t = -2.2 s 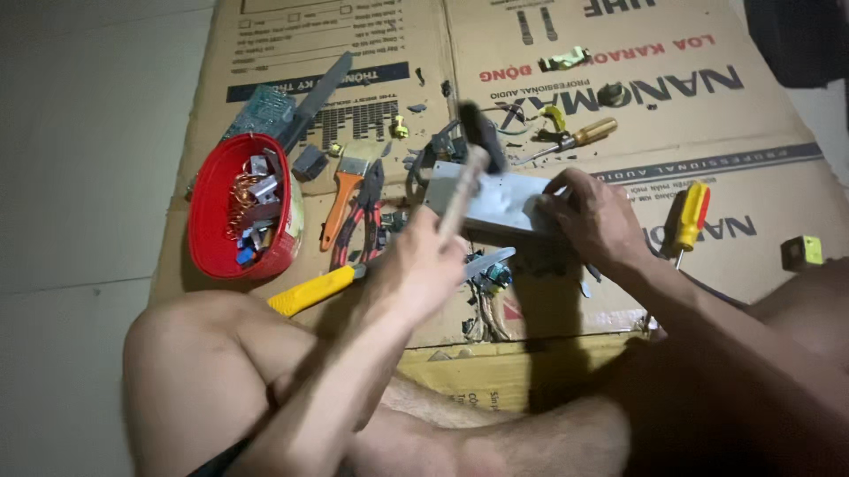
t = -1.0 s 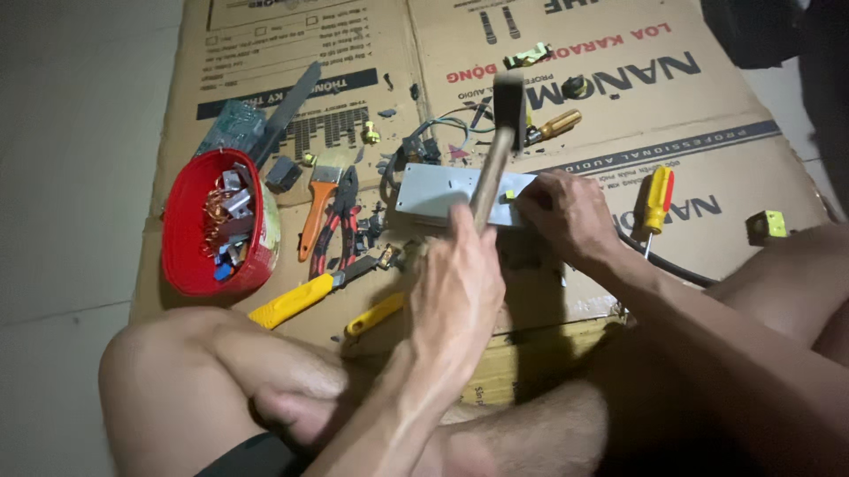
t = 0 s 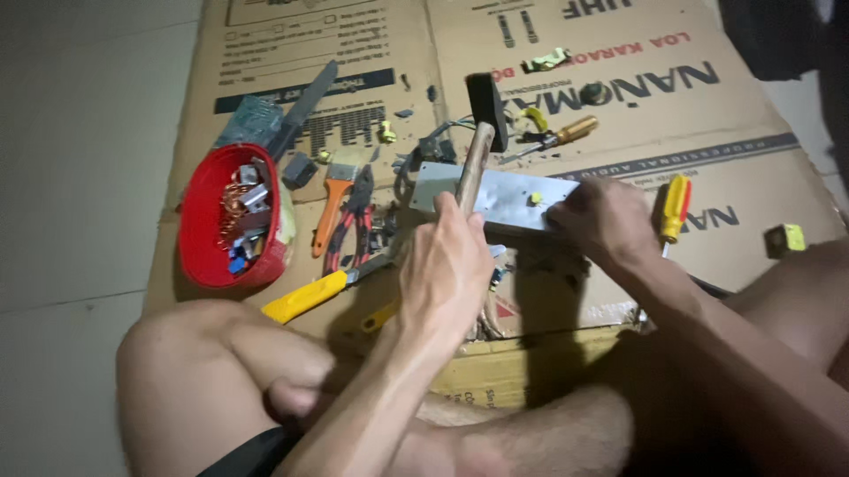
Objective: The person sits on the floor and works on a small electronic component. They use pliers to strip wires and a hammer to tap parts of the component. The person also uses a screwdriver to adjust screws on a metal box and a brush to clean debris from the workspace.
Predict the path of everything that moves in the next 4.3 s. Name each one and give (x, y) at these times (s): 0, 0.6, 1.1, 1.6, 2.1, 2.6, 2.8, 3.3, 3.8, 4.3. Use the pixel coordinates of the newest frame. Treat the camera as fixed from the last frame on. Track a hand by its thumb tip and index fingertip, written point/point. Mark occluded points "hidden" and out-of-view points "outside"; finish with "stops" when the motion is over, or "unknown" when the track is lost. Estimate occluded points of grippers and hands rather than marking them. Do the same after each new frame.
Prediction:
wooden-handled hammer: (464, 201) (430, 235) (410, 259) (410, 259) (410, 259) (410, 259) (380, 226) stops
yellow-handled kitchen knife: (390, 313) (390, 313) (390, 313) (416, 297) (436, 285) (453, 275) (413, 279) (410, 280) (445, 265) (487, 274)
small yellow-taped transformer coil: (535, 197) (532, 195) (523, 221) (520, 232) (523, 232) (529, 231) (534, 232) (530, 232) (531, 230) (518, 246)
left hand: (473, 224)/(451, 207) (436, 241)/(428, 217) (523, 234)/(516, 217) (517, 234)/(516, 231) (513, 235)/(518, 237) (468, 311)/(466, 308) (401, 276)/(396, 260) (372, 291)/(372, 270) (430, 280)/(435, 265) (488, 256)/(489, 241)
right hand: (554, 216)/(567, 212) (540, 210)/(535, 192) (520, 232)/(517, 206) (519, 243)/(515, 219) (521, 239)/(519, 222) (525, 240)/(526, 227) (538, 236)/(525, 231) (538, 240)/(522, 231) (532, 237)/(521, 226) (525, 245)/(515, 246)

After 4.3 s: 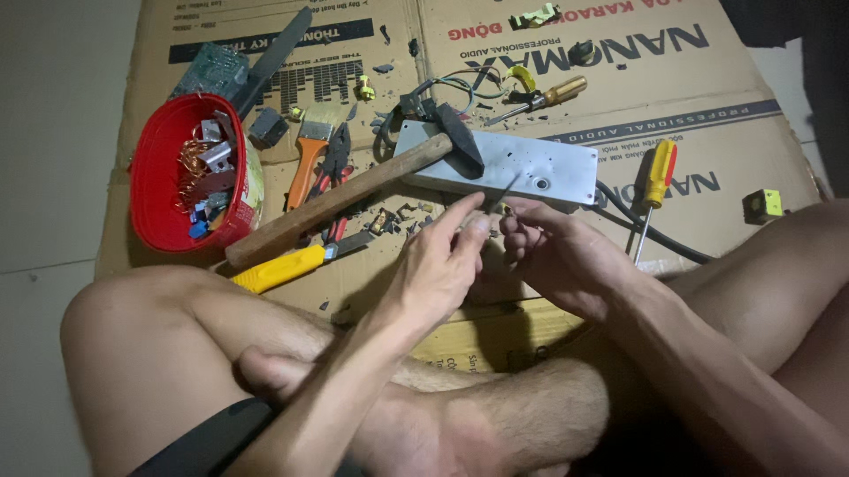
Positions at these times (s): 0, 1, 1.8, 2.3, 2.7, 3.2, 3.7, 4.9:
yellow-handled kitchen knife: (480, 228) (485, 239) (449, 287) (449, 281) (458, 288) (454, 292) (450, 283) (459, 288)
small yellow-taped transformer coil: (505, 209) (503, 225) (490, 218) (498, 219) (493, 221) (488, 227) (493, 224) (495, 216)
left hand: (477, 215)/(477, 203) (486, 240)/(493, 212) (465, 228)/(488, 218) (455, 226)/(476, 217) (474, 229)/(489, 224) (470, 234)/(485, 228) (463, 223)/(490, 229) (479, 226)/(488, 213)
right hand: (514, 207)/(503, 208) (514, 220)/(518, 227) (496, 216)/(484, 216) (503, 220)/(490, 218) (498, 218)/(486, 216) (487, 222)/(483, 227) (495, 231)/(491, 210) (496, 218)/(501, 209)

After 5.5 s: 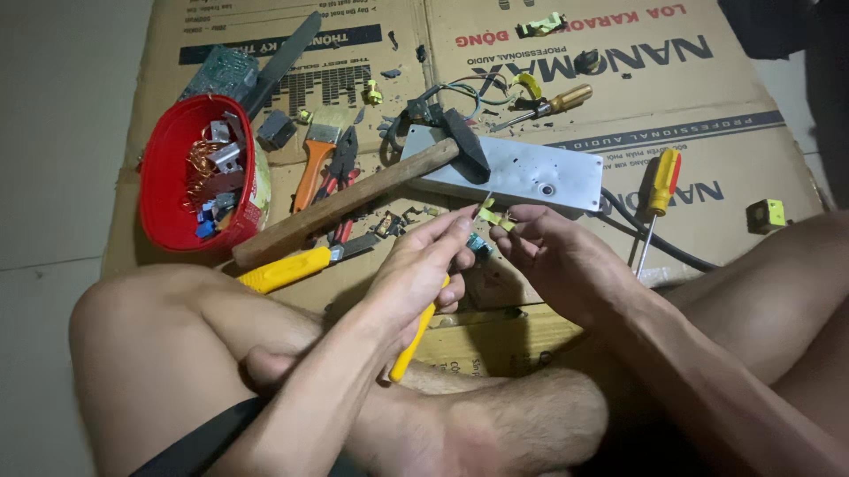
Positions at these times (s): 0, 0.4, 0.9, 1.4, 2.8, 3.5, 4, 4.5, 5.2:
yellow-handled kitchen knife: (443, 285) (448, 289) (459, 292) (454, 284) (441, 279) (454, 296) (445, 309) (442, 315) (523, 209)
small yellow-taped transformer coil: (507, 225) (504, 228) (504, 223) (510, 230) (520, 212) (520, 215) (507, 215) (503, 218) (521, 211)
left hand: (466, 219)/(477, 208) (469, 225)/(482, 212) (488, 232)/(484, 226) (459, 226)/(476, 220) (443, 220)/(467, 220) (492, 236)/(482, 220) (486, 240)/(491, 223) (485, 244)/(488, 230) (506, 225)/(508, 214)
right hand: (512, 228)/(515, 209) (505, 231)/(515, 214) (508, 224)/(511, 209) (516, 223)/(518, 214) (524, 217)/(530, 199) (524, 211)/(522, 201) (507, 224)/(508, 215) (502, 228)/(510, 226) (517, 220)/(526, 216)

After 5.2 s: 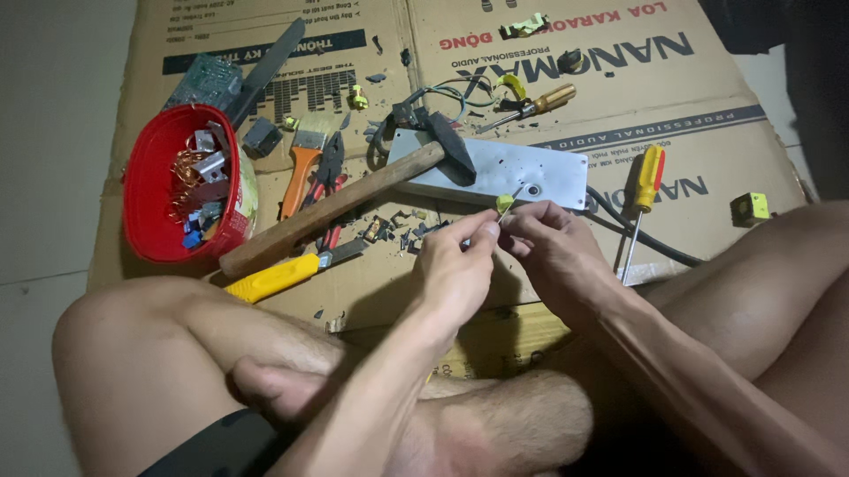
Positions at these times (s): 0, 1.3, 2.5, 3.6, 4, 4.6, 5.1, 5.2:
yellow-handled kitchen knife: (507, 211) (459, 276) (450, 297) (442, 259) (438, 248) (427, 277) (433, 268) (435, 268)
small yellow-taped transformer coil: (505, 212) (493, 215) (499, 216) (501, 218) (486, 232) (479, 262) (484, 257) (488, 257)
left hand: (490, 227)/(492, 216) (475, 211)/(490, 220) (480, 238)/(487, 215) (497, 228)/(492, 223) (473, 235)/(476, 239) (471, 272)/(470, 278) (471, 272)/(468, 270) (476, 265)/(468, 266)
right hand: (502, 221)/(511, 217) (498, 218)/(492, 218) (501, 215)/(496, 217) (501, 221)/(496, 221) (489, 238)/(489, 226) (481, 267)/(480, 278) (481, 272)/(492, 288) (484, 272)/(494, 287)

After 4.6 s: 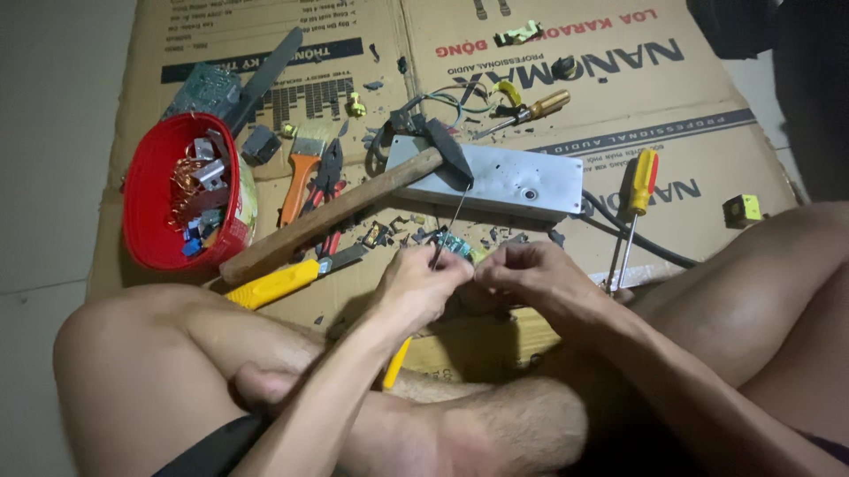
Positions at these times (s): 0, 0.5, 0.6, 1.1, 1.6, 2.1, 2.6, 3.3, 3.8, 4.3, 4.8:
yellow-handled kitchen knife: (427, 281) (433, 272) (434, 272) (438, 256) (437, 265) (440, 249) (453, 264) (447, 271) (450, 246) (440, 257) (439, 262)
small yellow-taped transformer coil: (478, 266) (483, 261) (487, 261) (494, 245) (500, 229) (490, 237) (505, 229) (504, 227) (497, 236) (492, 223) (486, 226)
strip of yellow tape: hidden hidden hidden (501, 232) (513, 214) (500, 224) (503, 211) (472, 210) (496, 218) (521, 226) (509, 243)
left hand: (470, 276)/(469, 281) (470, 276)/(467, 274) (475, 269)/(467, 270) (498, 251)/(481, 250) (493, 246)/(486, 233) (487, 249)/(482, 239) (498, 233)/(497, 228) (489, 219)/(482, 227) (486, 246)/(483, 223) (482, 226)/(486, 216) (481, 222)/(485, 228)
right hand: (480, 271)/(479, 282) (480, 276)/(490, 291) (483, 276)/(493, 291) (492, 246)/(488, 257) (508, 227)/(508, 241) (493, 239)/(493, 244) (508, 229)/(493, 241) (514, 223)/(503, 226) (501, 237)/(494, 242) (535, 228)/(521, 222) (521, 225)/(491, 208)

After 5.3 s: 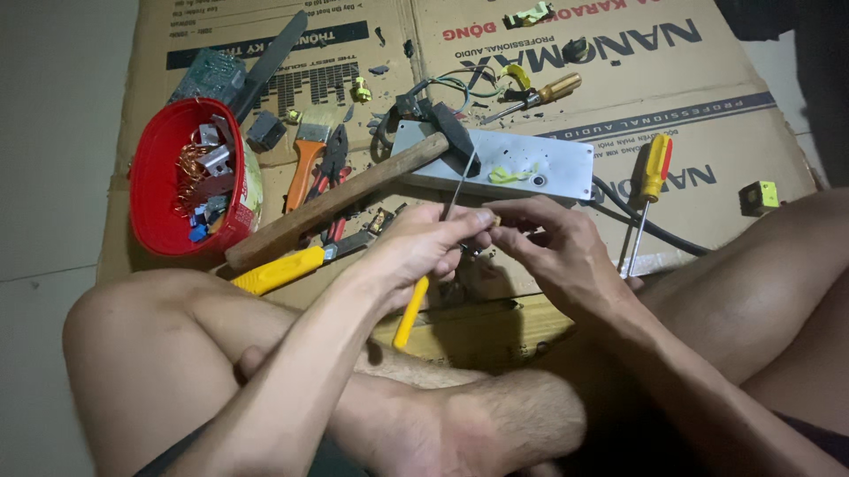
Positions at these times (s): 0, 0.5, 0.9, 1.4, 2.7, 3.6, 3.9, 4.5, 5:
wooden-handled hammer: (356, 189) (356, 189) (354, 189) (379, 184) (393, 208) stops
yellow-handled kitchen knife: (436, 244) (447, 218) (404, 253) (404, 253) (404, 253) (404, 253) (404, 253) (404, 253) (435, 230)
small yellow-taped transformer coil: (495, 221) (515, 183) (513, 157) (513, 161) (492, 190) (481, 219) (488, 219) (492, 229) (527, 194)
left hand: (488, 214)/(488, 223) (478, 199)/(457, 224) (391, 195)/(371, 170) (411, 184)/(395, 195) (479, 186)/(478, 194) (476, 213)/(476, 215) (485, 220)/(483, 215) (491, 230)/(489, 227) (422, 267)/(424, 233)
right hand: (490, 228)/(485, 202) (517, 186)/(517, 179) (522, 164)/(513, 158) (528, 165)/(521, 157) (485, 199)/(497, 187) (491, 214)/(481, 207) (488, 221)/(481, 208) (489, 229)/(492, 223) (530, 201)/(518, 187)

